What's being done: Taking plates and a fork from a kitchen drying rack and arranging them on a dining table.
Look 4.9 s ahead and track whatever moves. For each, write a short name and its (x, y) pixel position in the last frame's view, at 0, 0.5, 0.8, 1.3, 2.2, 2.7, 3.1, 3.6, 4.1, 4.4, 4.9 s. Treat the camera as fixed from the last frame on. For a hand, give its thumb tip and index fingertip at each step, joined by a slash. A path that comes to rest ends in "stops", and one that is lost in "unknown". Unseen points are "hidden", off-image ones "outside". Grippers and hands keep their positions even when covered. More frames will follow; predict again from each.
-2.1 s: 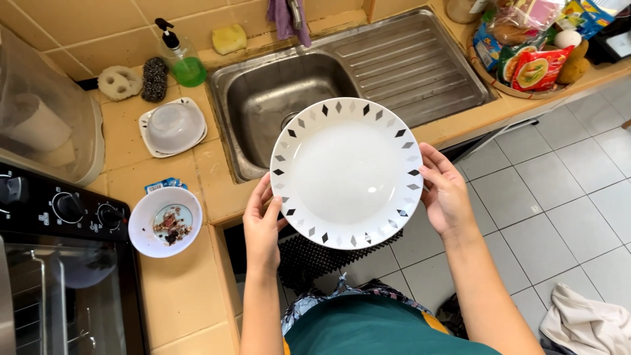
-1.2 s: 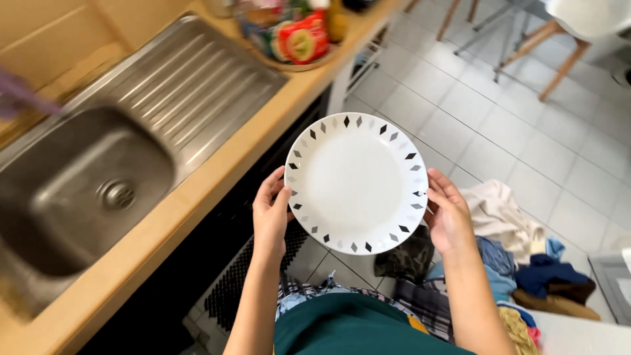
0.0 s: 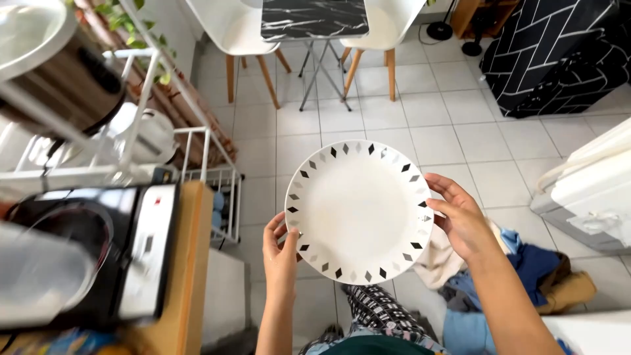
white plate with diamond-patterned rim: (359, 212) (379, 127) (374, 121) (369, 102) (355, 101) (353, 104) (345, 117) (337, 127) (339, 126) (334, 117) (337, 103)
left hand: (294, 230)/(284, 215) (309, 173)/(301, 161) (304, 175)/(296, 164) (308, 165)/(301, 154) (311, 167)/(306, 160) (310, 169)/(306, 163) (302, 179)/(297, 176) (313, 181)/(306, 175) (324, 181)/(322, 179) (326, 171)/(325, 167) (332, 160)/(331, 150)
right hand: (428, 203)/(426, 179) (436, 155)/(437, 138) (427, 142)/(428, 127) (430, 132)/(429, 119) (417, 151)/(418, 141) (414, 160)/(412, 150) (400, 165)/(397, 159) (387, 167)/(386, 162) (383, 164)/(383, 153) (381, 156)/(382, 142) (387, 151)/(382, 136)

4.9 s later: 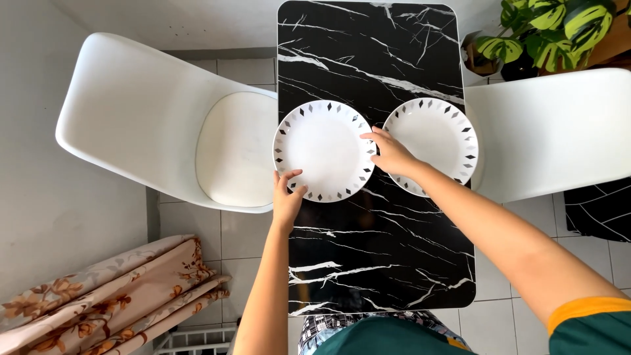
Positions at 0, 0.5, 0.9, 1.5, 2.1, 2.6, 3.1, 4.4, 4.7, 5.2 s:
white plate with diamond-patterned rim: (324, 151) (289, 152) (289, 152) (289, 152) (289, 152) (289, 152) (289, 152) hidden hidden hidden
left hand: (306, 187)/(301, 172) (303, 187)/(301, 174) (259, 216)/(256, 202) (243, 272)/(246, 271) (230, 317)/(239, 312) (255, 310)/(261, 301) (234, 298)/(240, 290) outside outside outside
right hand: (374, 159)/(362, 138) (413, 153)/(406, 138) (431, 173)/(422, 159) (443, 221)/(437, 220) (437, 242)/(433, 247) (394, 238)/(392, 242) (352, 221)/(347, 221) outside outside outside

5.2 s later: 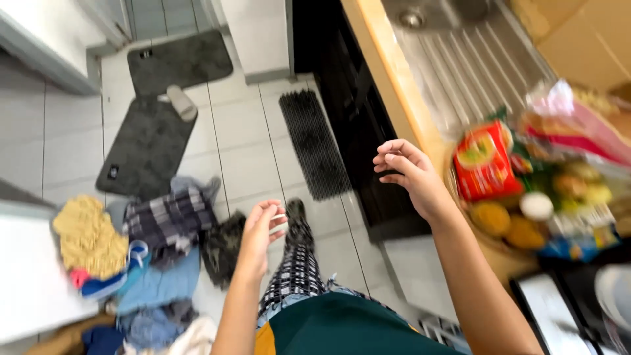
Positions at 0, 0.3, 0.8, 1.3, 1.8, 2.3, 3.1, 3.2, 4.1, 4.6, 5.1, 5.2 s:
left hand: (272, 208)/(278, 205) (275, 89)/(283, 90) outside outside outside outside outside outside outside outside outside outside
right hand: (389, 156)/(383, 152) (355, 51)/(350, 48) outside outside outside outside outside outside outside outside outside outside

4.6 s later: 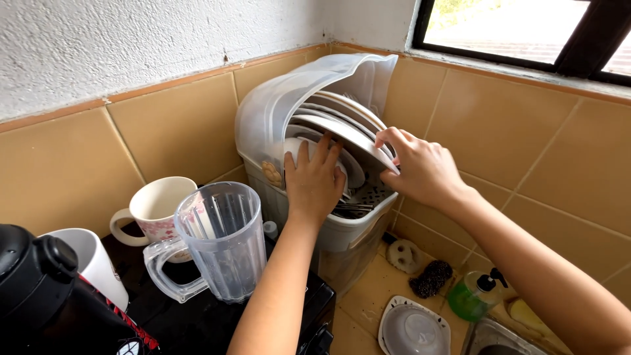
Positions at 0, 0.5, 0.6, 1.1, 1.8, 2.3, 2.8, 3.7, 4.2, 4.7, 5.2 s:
white plate with diamond-patterned rim: (345, 141) (366, 153) (373, 162) (409, 193) (493, 253) outside outside outside outside outside outside
left hand: (336, 169)/(337, 141) (341, 175)/(339, 147) (341, 176)/(340, 147) (347, 188)/(343, 152) (412, 210)/(404, 205) (507, 305)/(516, 285) outside outside outside outside outside
right hand: (389, 174)/(383, 145) (419, 195)/(413, 160) (428, 208)/(425, 174) (471, 238)/(461, 210) (591, 327)/(585, 287) outside outside outside outside outside outside

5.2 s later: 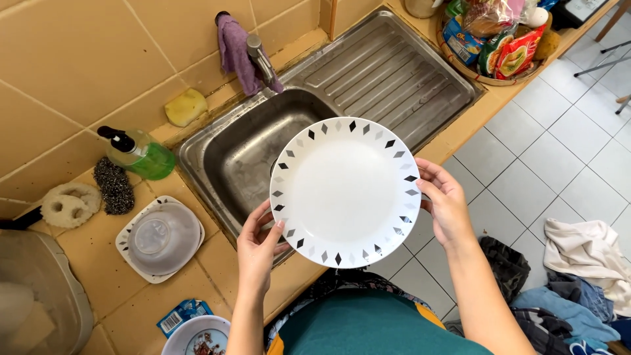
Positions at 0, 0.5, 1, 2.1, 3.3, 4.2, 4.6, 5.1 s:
white plate with diamond-patterned rim: (345, 192) (346, 195) (344, 198) (331, 204) (429, 173) outside outside outside
left hand: (281, 221)/(271, 199) (280, 224)/(271, 201) (279, 227)/(269, 204) (269, 240)/(259, 219) (369, 194)/(356, 175) (599, 108)/(590, 94) outside outside
right hand: (419, 182)/(414, 162) (419, 184)/(415, 166) (417, 187)/(412, 168) (402, 185)/(396, 167) (502, 166)/(496, 149) outside outside outside

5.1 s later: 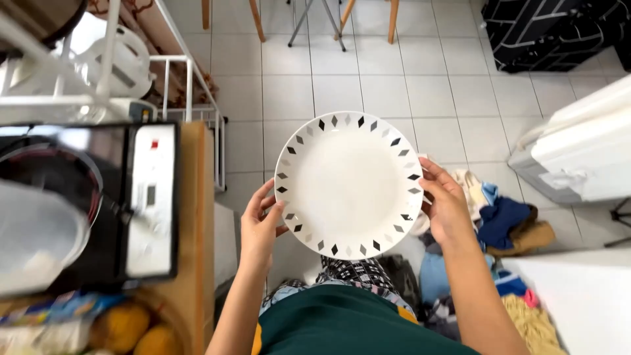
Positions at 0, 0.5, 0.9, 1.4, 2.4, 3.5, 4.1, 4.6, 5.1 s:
white plate with diamond-patterned rim: (348, 185) (374, 116) (372, 95) (352, 91) (297, 131) (303, 138) (301, 142) (306, 134) (301, 131)
left hand: (282, 202)/(274, 181) (316, 140)/(306, 124) (315, 121)/(306, 109) (292, 125)/(285, 109) (254, 148)/(245, 145) (278, 149)/(267, 149) (287, 164)/(272, 165) (283, 160)/(278, 160) (270, 155)/(271, 156)
right hand: (422, 183)/(421, 162) (433, 110)/(430, 94) (431, 82)/(426, 70) (413, 76)/(410, 62) (342, 118)/(337, 118) (332, 133)/(333, 127) (334, 146)/(330, 141) (340, 139)/(337, 134) (360, 129)/(356, 124)

